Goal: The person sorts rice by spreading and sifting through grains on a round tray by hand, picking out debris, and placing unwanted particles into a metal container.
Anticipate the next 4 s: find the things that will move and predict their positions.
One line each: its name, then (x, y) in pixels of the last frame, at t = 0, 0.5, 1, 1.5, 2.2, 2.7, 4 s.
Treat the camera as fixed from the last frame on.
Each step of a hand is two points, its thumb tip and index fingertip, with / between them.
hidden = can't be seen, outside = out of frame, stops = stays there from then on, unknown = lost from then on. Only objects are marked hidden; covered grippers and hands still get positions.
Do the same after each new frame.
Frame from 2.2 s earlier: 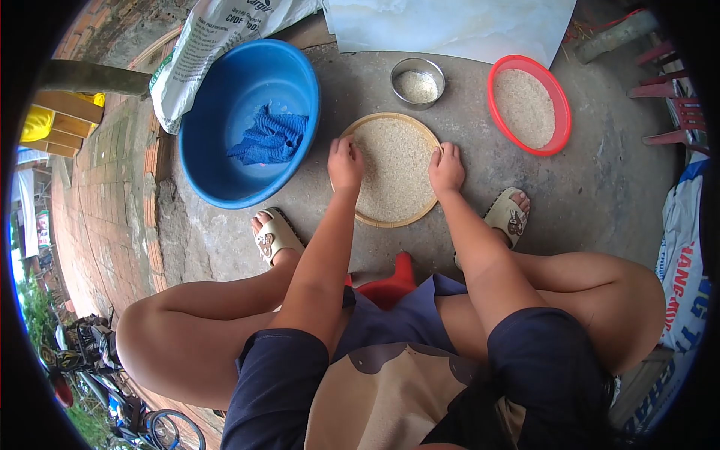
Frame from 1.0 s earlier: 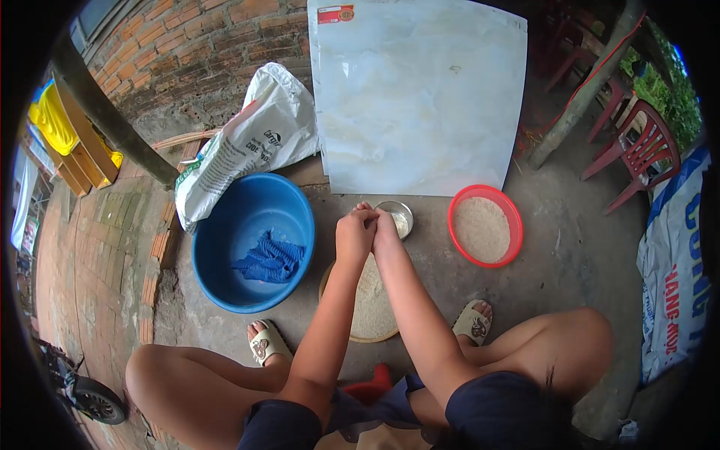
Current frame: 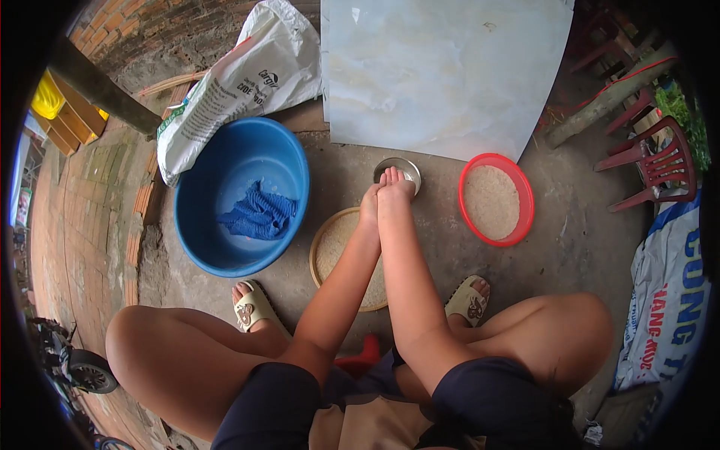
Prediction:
left hand: (380, 181)/(387, 172) (380, 182)/(393, 190) (375, 214)/(376, 213) (385, 270)/(393, 257) (378, 216)/(380, 209) (346, 214)/(345, 207) (347, 242)/(346, 228)
right hand: (404, 182)/(397, 171) (414, 182)/(398, 182) (405, 172)/(395, 176) (405, 202)/(392, 208) (371, 208)/(352, 209) (359, 218)/(346, 218) (368, 239)/(368, 231)

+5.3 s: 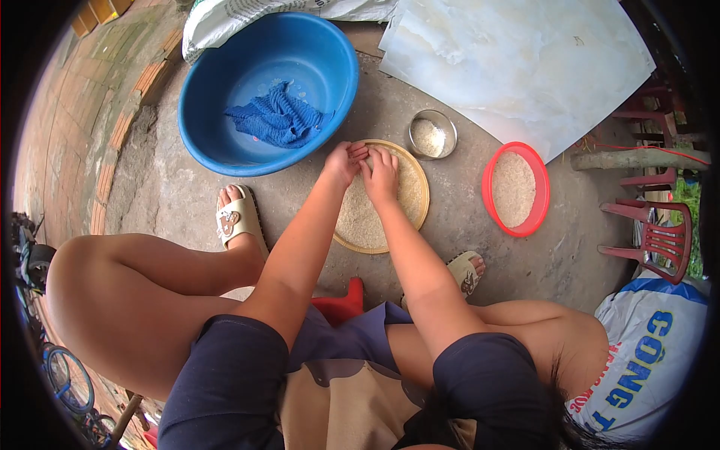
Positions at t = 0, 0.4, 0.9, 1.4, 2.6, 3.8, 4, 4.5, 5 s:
heap of rice grains: (367, 200) (376, 197) (371, 198) (375, 198) (379, 201) (377, 196) (379, 199) stops
left hand: (346, 143)/(362, 144) (337, 142)/(353, 142) (346, 146)/(363, 146) (348, 147)/(365, 148) (399, 123)/(413, 125) (369, 212)/(371, 207) (375, 188)/(376, 186) (378, 194)/(384, 182) (390, 174)/(390, 170)
right hand: (363, 161)/(371, 148) (363, 166)/(364, 163) (392, 163)/(397, 157) (370, 161)/(372, 155) (405, 184)/(410, 176) (413, 180)/(412, 177) (402, 170)/(398, 169) (404, 161)/(391, 159) (398, 158)/(381, 157)

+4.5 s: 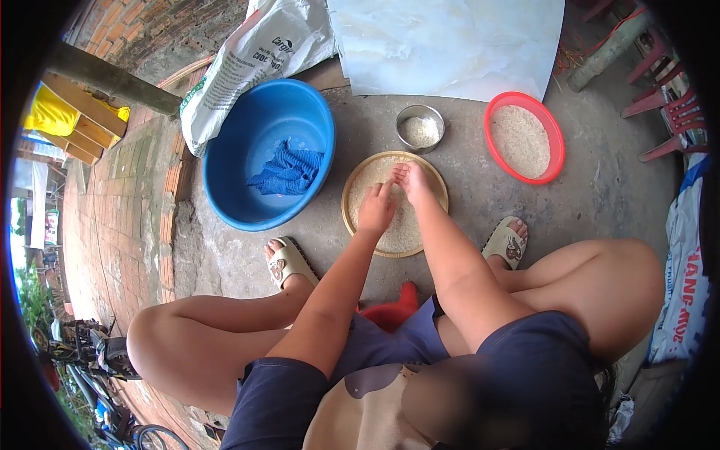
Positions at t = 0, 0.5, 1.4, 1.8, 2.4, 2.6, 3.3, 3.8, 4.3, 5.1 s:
left hand: (391, 200)/(391, 187) (390, 178)/(389, 174) (394, 167)/(394, 162) (382, 182)/(380, 175) (378, 166)/(375, 160) (380, 191)/(378, 187) (373, 194)/(370, 188) (399, 172)/(398, 170) (386, 186)/(380, 168) unknown
right hand: (406, 162)/(394, 165) (397, 162)/(384, 168) (401, 157)/(392, 165) (416, 162)/(413, 170) (399, 160)/(391, 164) (404, 163)/(401, 170) (397, 167)/(398, 176) (405, 165)/(396, 170) (396, 135)/(401, 145) (426, 129)/(421, 132)

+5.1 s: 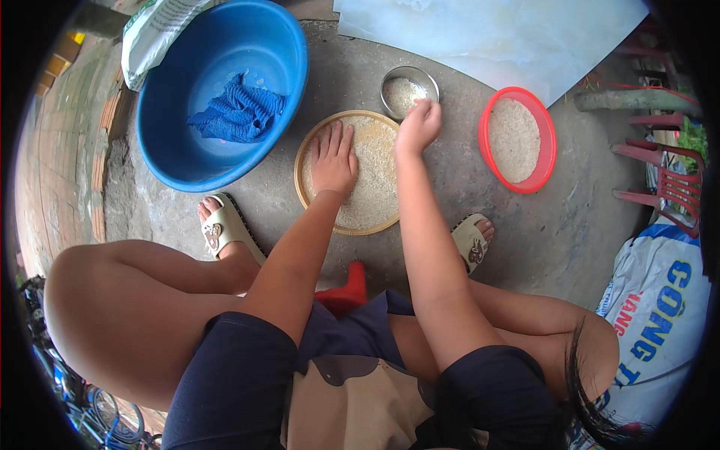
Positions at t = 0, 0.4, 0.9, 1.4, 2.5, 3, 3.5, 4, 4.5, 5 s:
right hand: (423, 101)/(413, 102) (370, 167)/(370, 156) (369, 126)/(368, 122) (399, 154)/(397, 142) (387, 136)/(385, 132) (406, 159)/(408, 151) (403, 156)/(406, 151) (402, 157)/(406, 150) (362, 150)/(362, 143) (398, 168)/(406, 153)

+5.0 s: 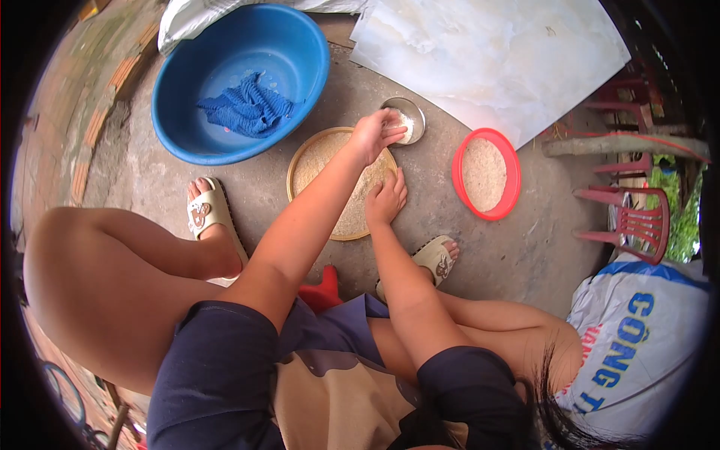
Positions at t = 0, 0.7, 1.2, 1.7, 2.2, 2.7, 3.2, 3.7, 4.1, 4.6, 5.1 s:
left hand: (385, 113)/(390, 113) (379, 182)/(383, 178) (380, 217)/(381, 211) (387, 173)/(390, 169) (390, 188)/(395, 183) (389, 195)/(392, 191) (375, 220)/(379, 216) (383, 182)/(386, 178) (366, 164)/(373, 150) (344, 163)/(356, 148) (344, 163)/(356, 148)
right hand: (381, 183)/(389, 171) (406, 179)/(403, 182) (412, 179)/(404, 182) (411, 158)/(396, 157) (400, 166)/(392, 164) (395, 166)/(383, 172) (398, 166)/(395, 177) (396, 165)/(384, 169) (389, 156)/(383, 155) (418, 108)/(409, 113) (390, 103)/(396, 108)

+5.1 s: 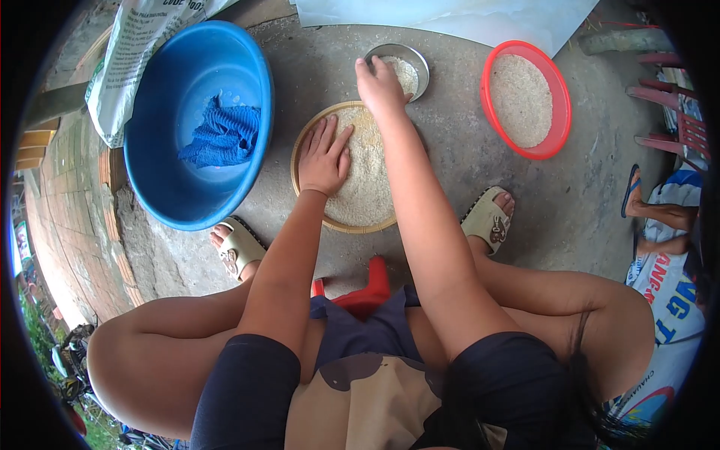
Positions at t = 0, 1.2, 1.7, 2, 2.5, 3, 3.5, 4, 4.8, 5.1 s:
heap of rice grains: (358, 169) (351, 179) (346, 187) (346, 187) (344, 184) (346, 188) (346, 188) (349, 183) (352, 178) (347, 186)
left hand: (345, 151)/(351, 127) (296, 135)/(310, 127) (320, 126)/(331, 131) (330, 125)/(349, 123) (310, 135)/(327, 128) (320, 126)/(334, 123) (317, 131)/(330, 129) (313, 124)/(324, 120) (313, 129)/(326, 127) (317, 130)/(329, 128)
right hand: (362, 62)/(378, 59) (337, 170)/(336, 166) (312, 152)/(312, 144) (367, 134)/(368, 129) (343, 179)/(342, 172) (333, 144)/(336, 139) (346, 152)/(347, 149) (330, 183)/(330, 172) (337, 185)/(336, 182) (341, 144)/(343, 141)

